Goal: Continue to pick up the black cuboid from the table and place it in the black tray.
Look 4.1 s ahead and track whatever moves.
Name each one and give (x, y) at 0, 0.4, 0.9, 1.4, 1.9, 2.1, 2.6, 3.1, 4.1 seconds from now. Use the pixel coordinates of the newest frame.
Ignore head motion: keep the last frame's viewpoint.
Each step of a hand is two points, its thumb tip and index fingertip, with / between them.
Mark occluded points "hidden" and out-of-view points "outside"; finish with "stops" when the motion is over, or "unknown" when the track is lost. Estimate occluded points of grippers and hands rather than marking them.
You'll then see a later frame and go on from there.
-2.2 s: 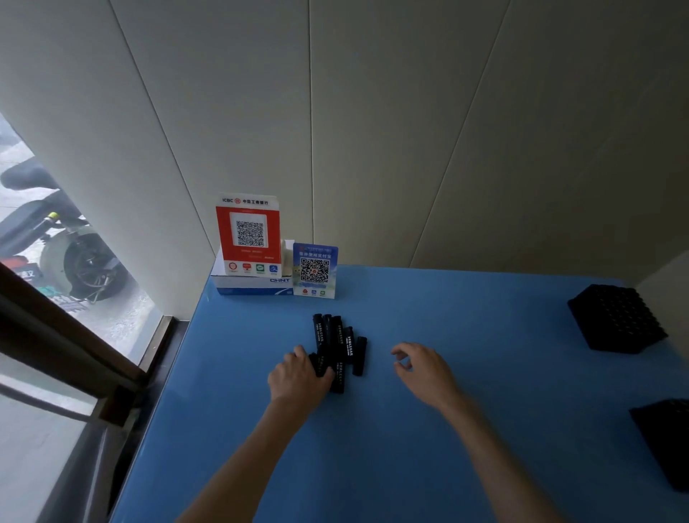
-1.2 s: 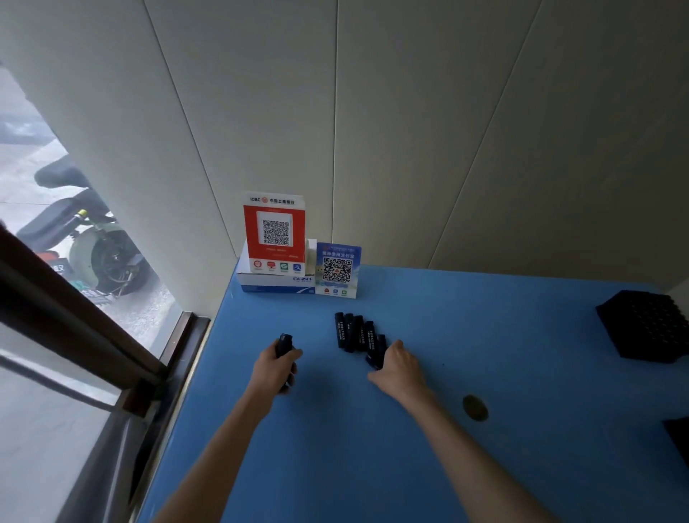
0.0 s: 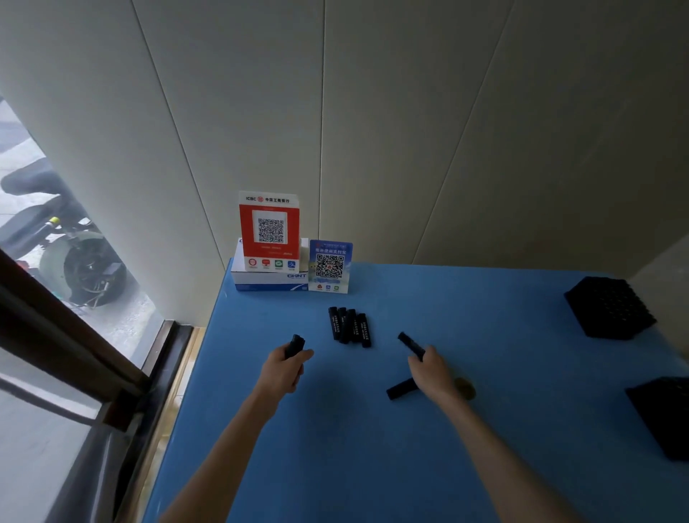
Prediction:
bunch of black lighters: (294, 347) (301, 356) (299, 361) (293, 357) (372, 365) (430, 387) (627, 500) outside (659, 439)
black cuboid lighter: (412, 346) (445, 356) (425, 366) (407, 368) (474, 391) (546, 431) outside outside outside
black cuboid lighter: (403, 389) (415, 389) (406, 387) (405, 371) (472, 396) (545, 434) outside outside outside
left hand: (310, 354)/(303, 359) (317, 364)/(309, 369) (315, 368)/(308, 372) (309, 364)/(305, 368) (390, 371)/(380, 377) (450, 398)/(439, 405) (655, 519)/outside outside outside/(669, 441)
right hand: (412, 359)/(417, 365) (442, 360)/(440, 384) (411, 368)/(429, 386) (398, 375)/(413, 388) (459, 387)/(458, 391) (528, 426)/(523, 428) outside outside outside

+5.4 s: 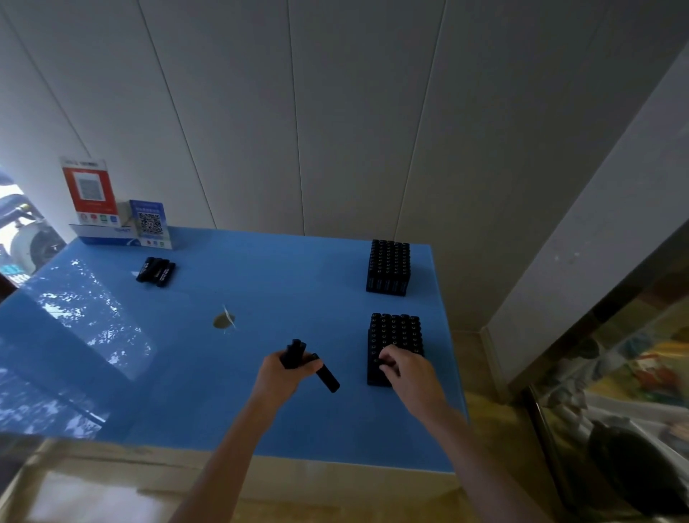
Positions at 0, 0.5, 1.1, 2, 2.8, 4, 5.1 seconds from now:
bunch of black lighters: (293, 354) (306, 347) (333, 342) (306, 342) (320, 348) (326, 333) (333, 347)
black cuboid lighter: (325, 375) (336, 370) (361, 354) (395, 359) (395, 366) hidden hidden
left hand: (318, 361)/(314, 360) (331, 354)/(328, 353) (362, 352)/(351, 351) (317, 341)/(318, 343) (326, 351)/(329, 352) (335, 344)/(338, 338) (339, 349)/(344, 351)
right hand: (381, 366)/(379, 358) (383, 366)/(375, 347) (360, 368)/(361, 360) (390, 363)/(387, 353) (391, 363)/(388, 359) (398, 353)/(398, 345) (398, 361)/(397, 354)

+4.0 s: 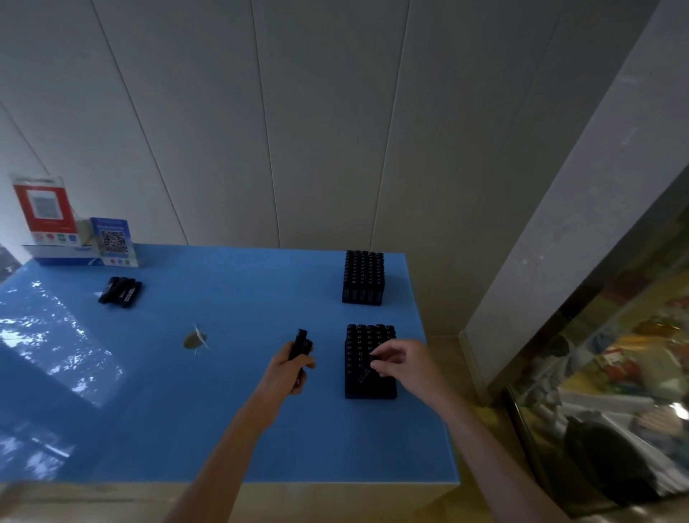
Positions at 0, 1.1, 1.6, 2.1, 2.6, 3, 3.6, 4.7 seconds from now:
bunch of black lighters: (300, 348) (308, 362) (331, 364) (314, 353) (299, 354) (303, 354) (309, 358) (371, 363)
black cuboid lighter: hidden (316, 358) (344, 363) (345, 363) (387, 367) (390, 372) (390, 378) hidden
left hand: (310, 359)/(313, 353) (314, 364)/(319, 365) (336, 364)/(344, 375) (320, 353)/(332, 364) (302, 357)/(305, 354) (306, 360)/(310, 358) (312, 366)/(316, 359) (345, 361)/(345, 350)
right hand: (373, 365)/(373, 357) (374, 372)/(373, 366) (360, 361)/(351, 340) (368, 360)/(366, 350) (387, 370)/(385, 362) (388, 377)/(384, 368) (389, 378)/(385, 371) (379, 352)/(379, 344)

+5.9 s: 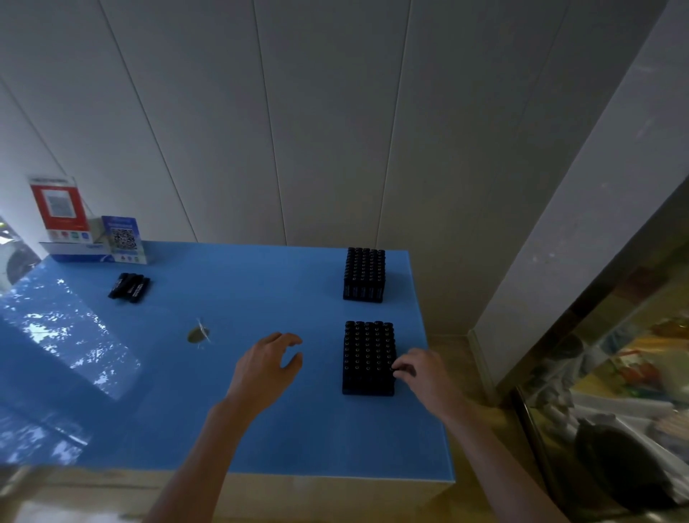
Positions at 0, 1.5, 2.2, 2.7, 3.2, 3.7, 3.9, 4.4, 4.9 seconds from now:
bunch of black lighters: (123, 286) (123, 286) (123, 286) (123, 286) (122, 281) (127, 282) (104, 278) (27, 283) (49, 289)
black cuboid lighter: hidden hidden hidden (140, 291) (140, 291) (140, 291) (140, 290) (138, 289) (157, 307)
black cuboid lighter: hidden hidden hidden (138, 289) (138, 289) (138, 289) (138, 289) (135, 290) (154, 305)
left hand: (300, 351)/(301, 340) outside/(2, 399) outside (40, 308)/(46, 302) (121, 281)/(105, 284) (118, 286)/(112, 282) (96, 287)/(98, 284) (38, 284)/(30, 290) (56, 292)/(48, 298)
right hand: (394, 374)/(391, 371) (150, 372)/(153, 367) (95, 334)/(101, 332) (120, 298)/(125, 297) (152, 295)/(155, 296) (147, 289)/(150, 292) (134, 279)/(148, 288) (130, 295)/(132, 289) (139, 307)/(146, 306)

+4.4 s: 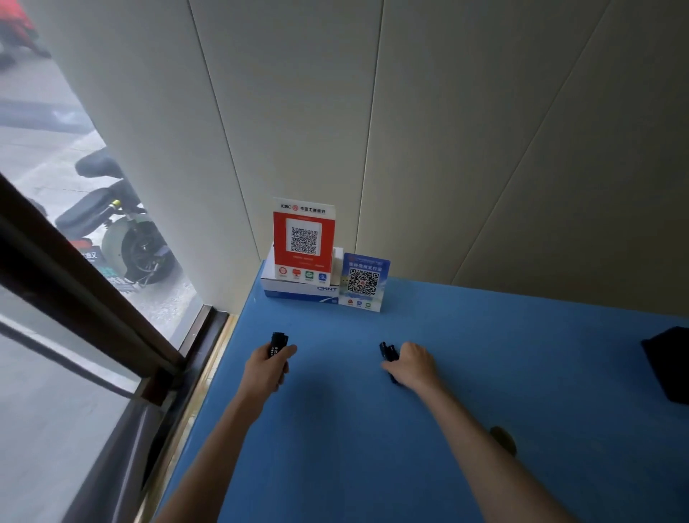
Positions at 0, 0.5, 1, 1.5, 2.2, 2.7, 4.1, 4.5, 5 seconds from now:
bunch of black lighters: (278, 346) (321, 366) (477, 451) outside outside outside outside outside outside
black cuboid lighter: (392, 355) (453, 401) outside outside outside outside outside outside hidden
black cuboid lighter: (386, 355) (446, 396) outside outside outside outside outside outside outside
left hand: (293, 349)/(288, 359) (338, 375)/(330, 383) (502, 471)/(491, 474) outside outside outside outside outside outside
right hand: (389, 366)/(404, 365) (443, 406)/(452, 406) outside outside outside outside outside outside outside

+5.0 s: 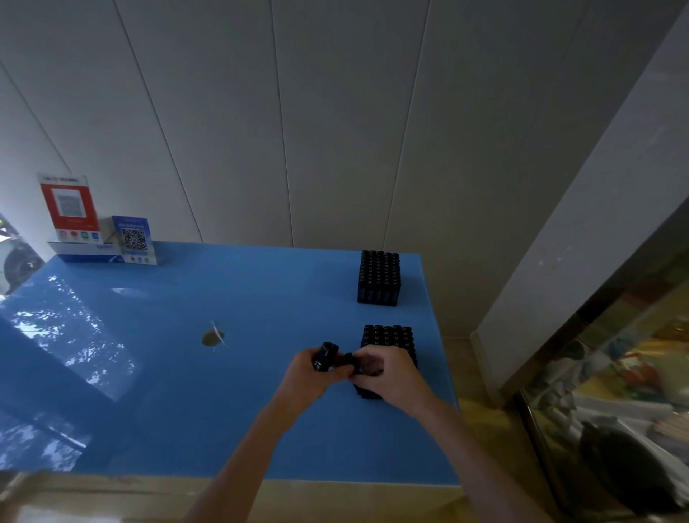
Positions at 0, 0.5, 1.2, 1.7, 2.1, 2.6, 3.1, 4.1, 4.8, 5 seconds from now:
bunch of black lighters: (325, 357) (307, 353) (300, 358) (308, 357) (330, 359) (332, 355) (322, 350) (317, 356) (347, 363) (356, 364)
black cuboid lighter: (351, 361) (392, 365) (385, 382) (389, 382) hidden hidden hidden hidden hidden hidden
black cuboid lighter: hidden hidden hidden (319, 351) (356, 357) (362, 368) (399, 378) (400, 383) hidden hidden
black cuboid lighter: hidden hidden hidden hidden hidden hidden hidden (326, 351) (368, 371) (377, 370)
left hand: (350, 366)/(346, 361) (321, 360)/(321, 356) (313, 360)/(313, 357) (321, 360)/(320, 356) (353, 368)/(346, 360) (355, 363)/(348, 358) (332, 355)/(335, 355) (325, 362)/(328, 358) (361, 370)/(364, 368) (370, 372)/(372, 367)
right hand: (351, 378)/(348, 362) (379, 372)/(383, 362) (380, 386)/(377, 376) (384, 382)/(380, 373) (370, 353)/(370, 355) (379, 352)/(378, 344) (405, 369)/(399, 363) (398, 385)/(395, 381) (383, 360)/(381, 355) (386, 357)/(386, 352)

